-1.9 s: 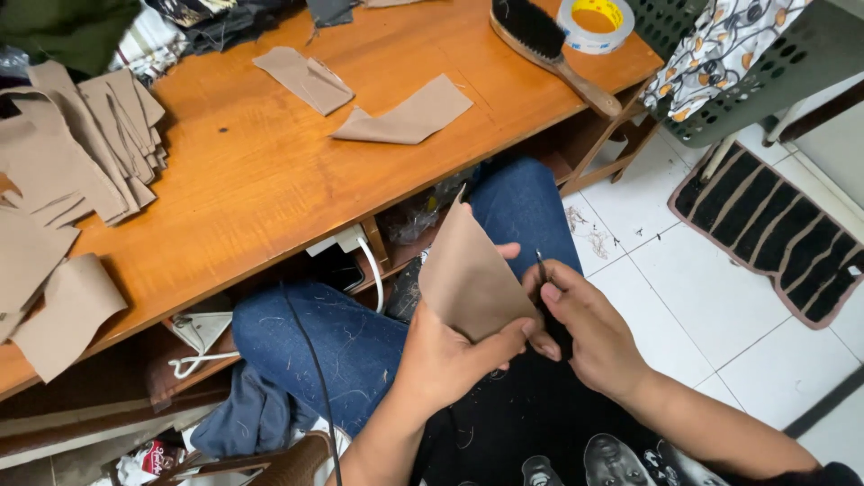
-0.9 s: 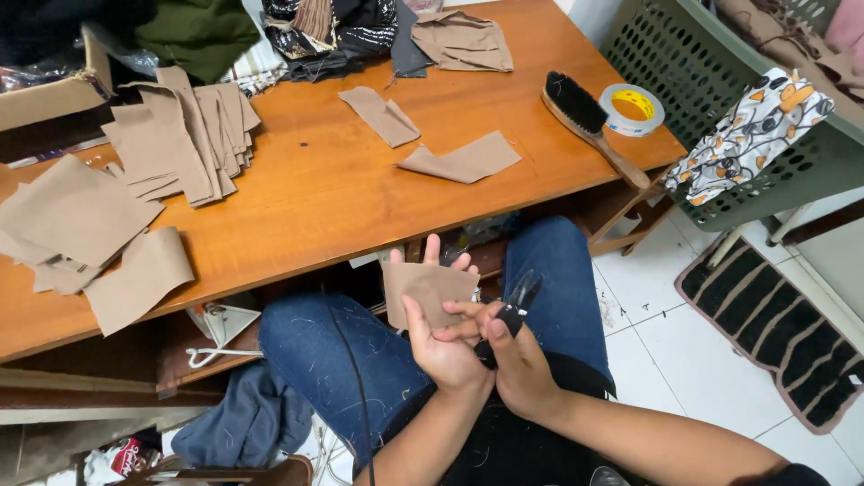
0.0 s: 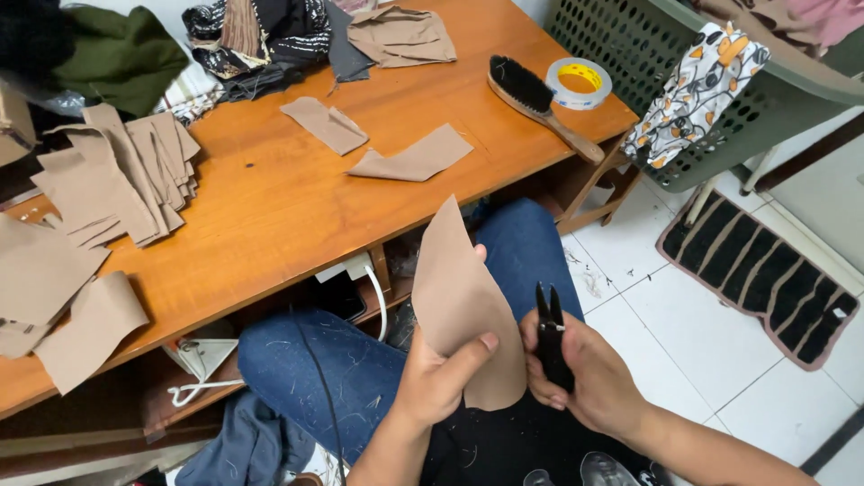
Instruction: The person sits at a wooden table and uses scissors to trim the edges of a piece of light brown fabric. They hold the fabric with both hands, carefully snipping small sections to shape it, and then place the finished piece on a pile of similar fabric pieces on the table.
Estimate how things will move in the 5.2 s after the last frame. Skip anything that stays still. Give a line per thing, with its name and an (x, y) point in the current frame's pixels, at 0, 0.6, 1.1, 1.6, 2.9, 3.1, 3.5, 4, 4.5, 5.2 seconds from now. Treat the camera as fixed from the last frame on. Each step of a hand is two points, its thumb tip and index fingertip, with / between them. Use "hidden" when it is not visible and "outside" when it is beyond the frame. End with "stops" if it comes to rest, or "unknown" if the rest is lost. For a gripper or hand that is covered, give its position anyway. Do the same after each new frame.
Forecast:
black thread snips: (551, 335) (554, 333) (558, 324) (557, 330) (527, 335) stops
left hand: (491, 333)/(472, 255) (504, 337)/(474, 255) (488, 310)/(491, 291) (507, 319)/(506, 295) (509, 333)/(480, 299) (510, 333)/(482, 311) (512, 334)/(482, 311) (513, 334)/(485, 307) (516, 336)/(495, 319) (520, 335)/(504, 318)
right hand: (569, 329)/(529, 354) (515, 352)/(538, 354) (522, 343)/(536, 352) (523, 347)/(535, 358) (535, 328)/(560, 405) (536, 329)/(559, 404) (537, 328)/(564, 404) stops

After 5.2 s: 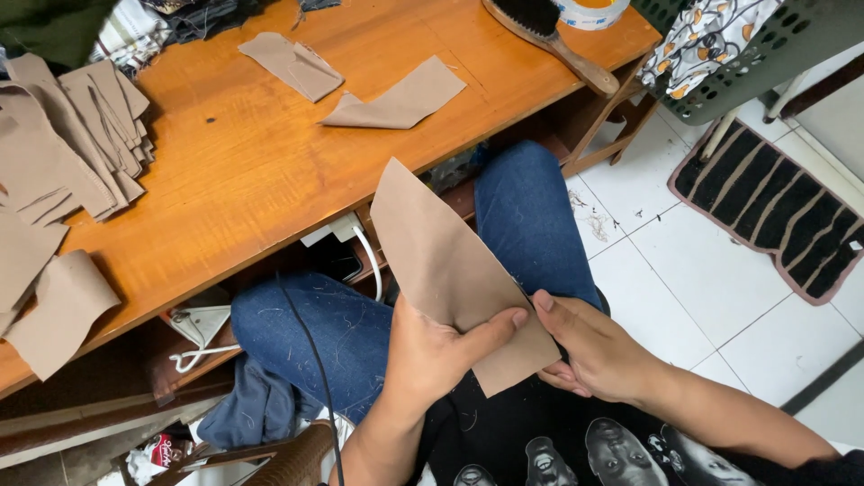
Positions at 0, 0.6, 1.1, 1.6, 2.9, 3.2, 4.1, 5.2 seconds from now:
black thread snips: (532, 302) (531, 299) (532, 299) (540, 312) (531, 292) (530, 292) (531, 291) (538, 284)
wide light brown fabric rectangle: (456, 278) (460, 278) (461, 278) (463, 279) (474, 283) (473, 284) (479, 283) (494, 288)
left hand: (520, 311)/(502, 291) (522, 313)/(505, 292) (524, 313)/(502, 287) (523, 312)/(499, 286) (534, 317)/(517, 279) (535, 317)/(516, 285) (540, 316)/(516, 279) (529, 297)/(538, 255)
right hand: (541, 294)/(573, 375) (541, 289)/(571, 370) (541, 290)/(571, 370) (540, 289)/(571, 368) (542, 288)/(543, 352) (542, 287)/(544, 354) (540, 288)/(541, 353) (549, 274)/(513, 325)

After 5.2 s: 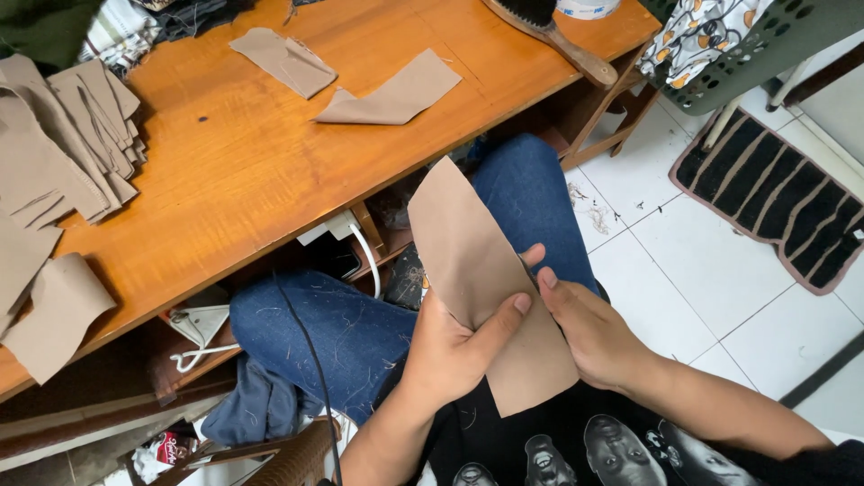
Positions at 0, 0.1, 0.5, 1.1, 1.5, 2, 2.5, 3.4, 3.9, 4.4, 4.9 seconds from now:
black thread snips: (535, 281) (535, 281) (535, 280) (546, 302) (536, 285) (545, 298) (547, 296) (547, 289) stops
wide light brown fabric rectangle: (487, 286) (488, 286) (487, 286) (484, 283) (484, 283) (490, 286) (496, 288) (501, 291) (507, 291) (511, 293) (515, 295)
left hand: (523, 295)/(532, 252) (523, 297)/(532, 254) (522, 295)/(531, 253) (523, 295)/(530, 249) (523, 293)/(531, 250) (528, 298)/(535, 252) (534, 301)/(538, 251) (538, 305)/(545, 251) (541, 309)/(545, 249) (546, 309)/(547, 243) (551, 311)/(550, 242)
right hand: (545, 271)/(509, 322) (543, 270)/(521, 326) (545, 270)/(493, 312) (545, 271)/(524, 335) (542, 274)/(502, 320) (545, 269)/(512, 319) (548, 267)/(511, 314) (546, 261)/(492, 298) (548, 258)/(494, 288) (548, 253)/(491, 287) (553, 251)/(506, 290)

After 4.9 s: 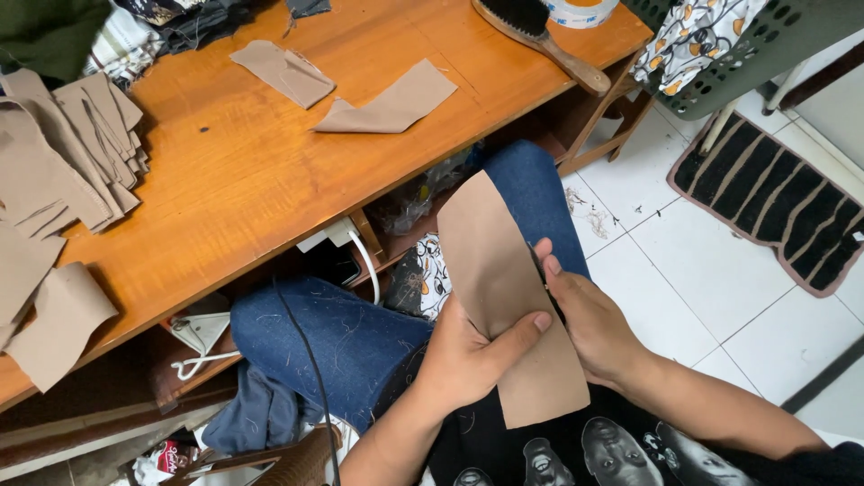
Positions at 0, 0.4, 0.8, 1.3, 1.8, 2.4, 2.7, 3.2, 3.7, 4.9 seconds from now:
black thread snips: (547, 288) (547, 280) (559, 265) (565, 285) (385, 231) (220, 254) (188, 274) (204, 309) (227, 290) (136, 218)
wide light brown fabric rectangle: (510, 298) (513, 297) (453, 247) (447, 309) (242, 269) (77, 284) (30, 308) (42, 323) (67, 315) outside
wide light brown fabric rectangle: (61, 324) (61, 324) (61, 324) (61, 324) (61, 324) (61, 324) (45, 324) (17, 349) (1, 337) (109, 243)
left hand: (545, 313)/(544, 246) (547, 314)/(546, 247) (460, 248)/(482, 211) (383, 223)/(388, 213) (167, 252)/(155, 253) outside (56, 332)/(7, 350) outside outside (24, 330)/(30, 306)
right hand: (549, 255)/(503, 294) (550, 251)/(499, 279) (504, 287)/(546, 288) (499, 323)/(554, 310) (342, 253)/(382, 254) (171, 245)/(205, 243) (130, 254)/(175, 256) (154, 291)/(201, 283) (188, 286)/(225, 276) (115, 245)/(141, 245)

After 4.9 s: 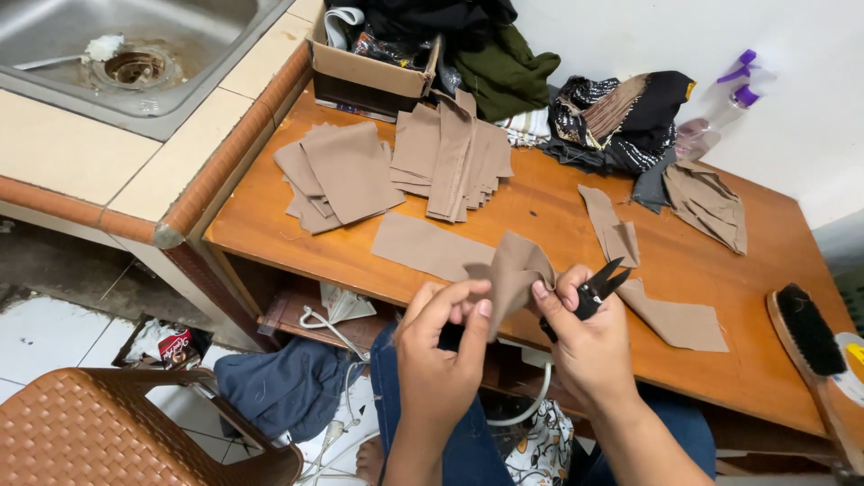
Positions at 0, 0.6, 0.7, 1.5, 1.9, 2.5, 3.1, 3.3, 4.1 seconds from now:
black thread snips: (589, 296) (619, 326) (609, 329) (649, 349) (660, 349) (571, 266) (543, 266) (545, 283) (639, 303)
wide light brown fabric rectangle: (517, 274) (540, 349) (545, 367) (517, 344) (515, 320) (470, 271) (453, 260) (467, 267) (447, 262)
left hand: (479, 304)/(488, 289) (513, 326)/(510, 329) (526, 341)/(529, 350) (435, 314)/(442, 300) (415, 293)/(422, 285) (410, 244)/(365, 228) (373, 214)/(363, 194) (415, 226)/(425, 214) (590, 481)/(602, 393)
right hand: (539, 288)/(569, 312) (622, 360)/(591, 350) (638, 383)/(570, 342) (589, 351)/(634, 358) (592, 337)/(640, 359) (521, 266)/(547, 276) (506, 269)/(535, 276) (499, 276)/(530, 292) (605, 282)/(624, 314)

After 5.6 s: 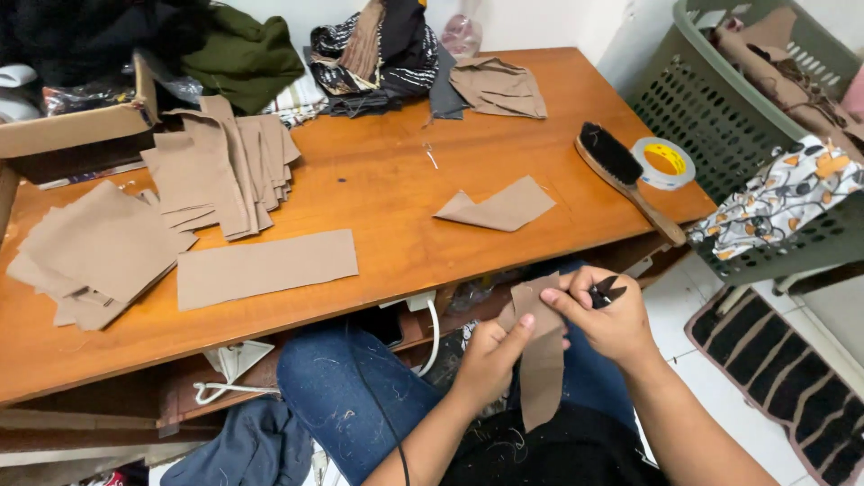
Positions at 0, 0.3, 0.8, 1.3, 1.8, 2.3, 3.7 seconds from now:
black thread snips: (603, 292) (607, 296) (570, 174) (540, 181) (642, 323) (702, 378) (721, 318)
narrow light brown fabric strip: (539, 344) (530, 323) (506, 252) (479, 170) stops
medium light brown fabric strip: (499, 207) (499, 207) (499, 207) (497, 206) (528, 319) (575, 336) (604, 403)
left hand: (533, 319)/(510, 362) (557, 316)/(539, 333) (510, 302)/(530, 299) (495, 298)/(521, 293) (565, 335)/(567, 289) (551, 302)/(567, 265) (632, 401)/(644, 399)
right hand: (545, 294)/(587, 312) (544, 306)/(587, 324) (516, 186)/(557, 187) (518, 183)/(544, 190) (583, 328)/(625, 345) (639, 375)/(686, 398) (648, 323)/(700, 340)

